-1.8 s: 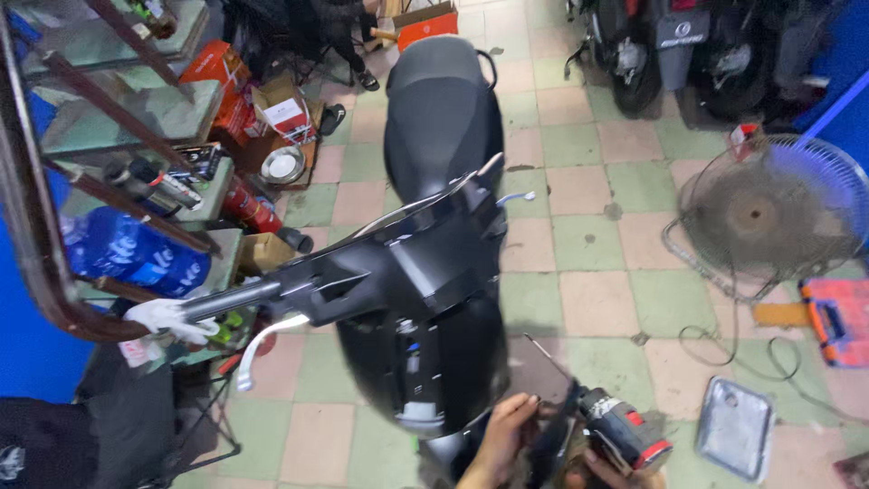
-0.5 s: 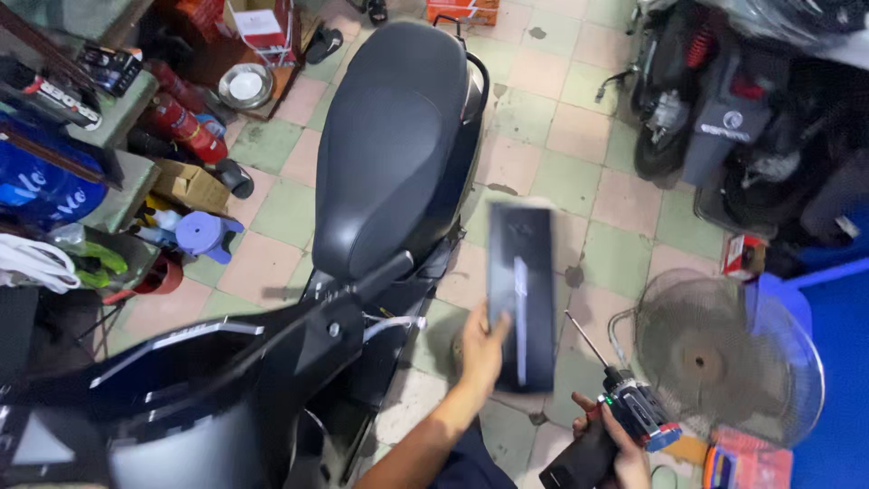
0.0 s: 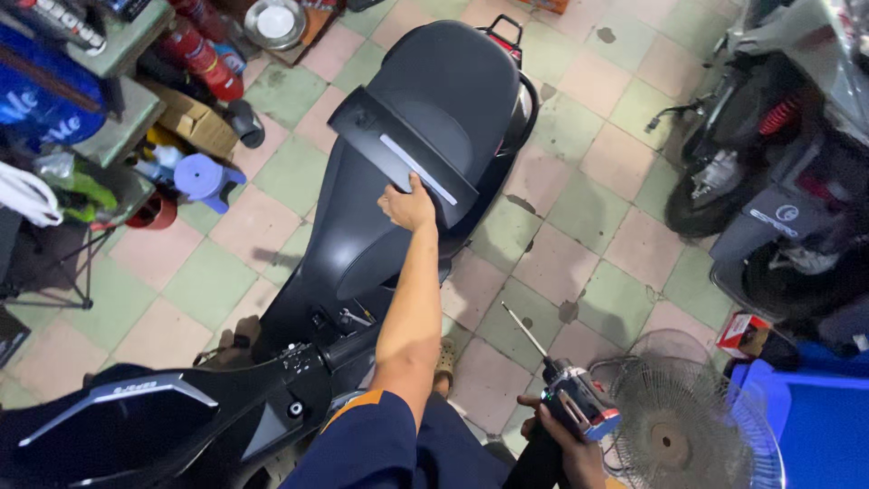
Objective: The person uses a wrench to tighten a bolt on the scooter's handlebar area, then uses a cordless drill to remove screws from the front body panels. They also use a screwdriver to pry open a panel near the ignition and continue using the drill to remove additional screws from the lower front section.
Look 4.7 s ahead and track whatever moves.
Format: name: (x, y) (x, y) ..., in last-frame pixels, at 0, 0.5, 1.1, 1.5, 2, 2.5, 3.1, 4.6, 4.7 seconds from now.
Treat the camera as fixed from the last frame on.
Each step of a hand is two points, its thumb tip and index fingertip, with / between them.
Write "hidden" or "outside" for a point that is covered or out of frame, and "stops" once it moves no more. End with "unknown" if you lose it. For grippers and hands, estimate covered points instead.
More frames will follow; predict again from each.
red and grey cordless drill: (577, 401) (558, 399) outside outside outside outside outside outside outside
black cover panel with silver stripe: (403, 156) (404, 175) (404, 175) (404, 175) hidden hidden hidden hidden hidden
left hand: (415, 175)/(391, 183) (509, 363)/(506, 357) outside outside outside outside/(173, 468) (169, 486)/(196, 453) outside outside
right hand: (542, 409)/(528, 401) (538, 429)/(543, 414) outside outside outside outside outside outside outside

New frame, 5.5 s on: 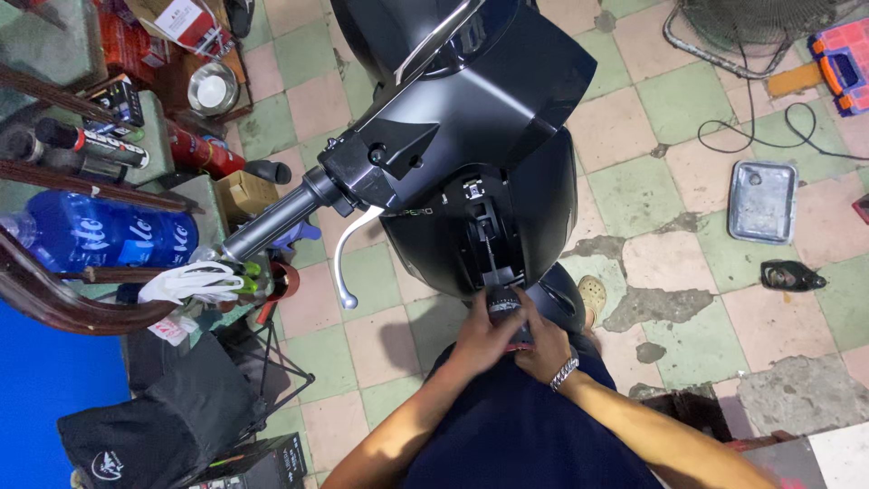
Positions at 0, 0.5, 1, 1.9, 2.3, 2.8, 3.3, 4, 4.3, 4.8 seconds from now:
red and grey cordless drill: (506, 312) (528, 312) (646, 332) (732, 235) (657, 285) (515, 440) (453, 384) (452, 310) stops
left hand: (518, 310)/(487, 286) (480, 222)/(487, 223) (526, 260)/(528, 264) (574, 154)/(587, 152) (597, 277)/(597, 276) (458, 363)/(464, 363) (452, 328)/(452, 334) (449, 287)/(449, 291) stops
right hand: (516, 345)/(518, 284) (556, 337)/(533, 277) (640, 351)/(640, 288) (730, 256)/(728, 200) (674, 309)/(663, 259) (534, 462)/(536, 411) (450, 399)/(462, 371) (436, 312)/(440, 307) stops

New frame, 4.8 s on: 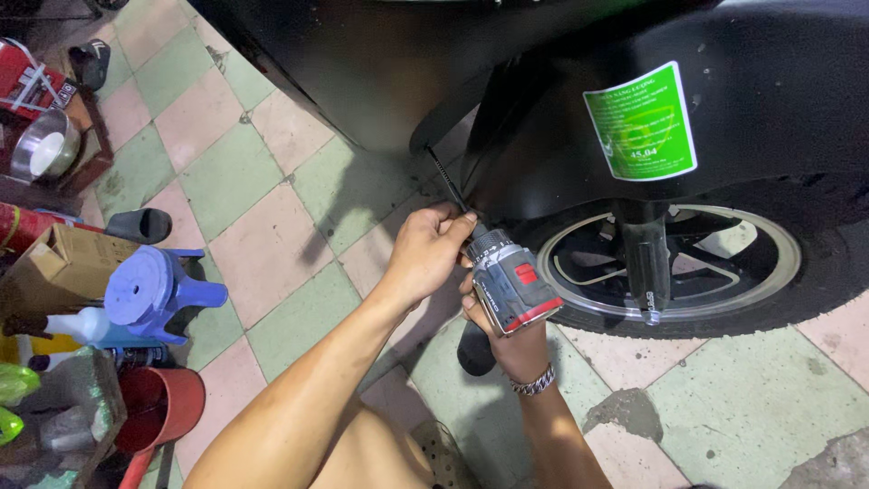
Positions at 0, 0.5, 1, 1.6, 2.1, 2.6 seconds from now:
red and grey cordless drill: (511, 283) (500, 278) (509, 277) (503, 287) (515, 287) (528, 282)
left hand: (474, 216)/(473, 236) (460, 215)/(475, 228) (463, 216)/(479, 231) (431, 171)/(445, 162) (435, 173)/(441, 157) (436, 168)/(438, 159)
right hand: (464, 301)/(470, 285) (482, 300)/(494, 241) (459, 305)/(464, 291) (456, 310)/(457, 297) (459, 312)/(462, 293) (475, 304)/(474, 288)

